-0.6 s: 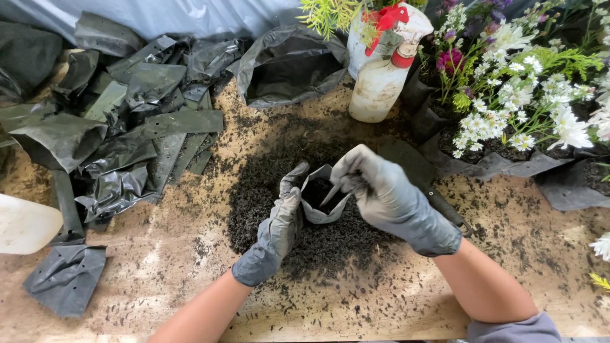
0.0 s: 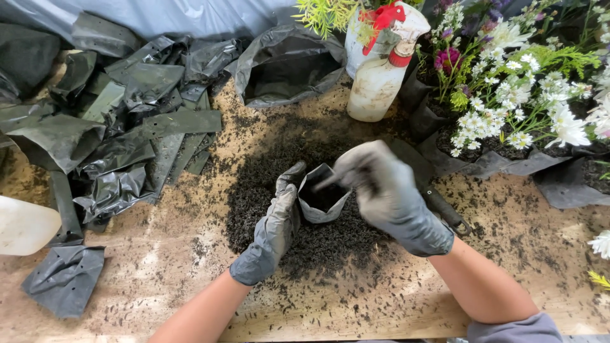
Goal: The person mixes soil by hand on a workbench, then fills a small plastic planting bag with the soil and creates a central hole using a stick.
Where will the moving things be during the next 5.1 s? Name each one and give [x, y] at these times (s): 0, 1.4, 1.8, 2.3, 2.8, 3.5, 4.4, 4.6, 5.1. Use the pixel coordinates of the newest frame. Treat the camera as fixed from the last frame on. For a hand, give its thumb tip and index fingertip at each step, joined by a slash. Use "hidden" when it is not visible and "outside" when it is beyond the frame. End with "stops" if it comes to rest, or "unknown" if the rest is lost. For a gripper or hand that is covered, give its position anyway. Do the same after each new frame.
thin dark stick: [334, 179] [350, 159] stops
dark garden trowel: [421, 179] [421, 179] [421, 179] [400, 237] [397, 213] [407, 181] [388, 173] [387, 168] [370, 173]
left hand: [268, 199]/[270, 178] [277, 194]/[279, 177] [283, 197]/[284, 182] [283, 195]/[284, 182] [280, 193]/[282, 181] [279, 192]/[281, 181] [280, 191]/[283, 183] stops
right hand: [352, 161]/[346, 165] [403, 167]/[395, 148] [465, 221]/[463, 225] [423, 243]/[426, 254] [438, 216]/[443, 208] [438, 192]/[446, 190] [432, 205]/[433, 191] [417, 188]/[419, 184] [404, 203]/[409, 183]

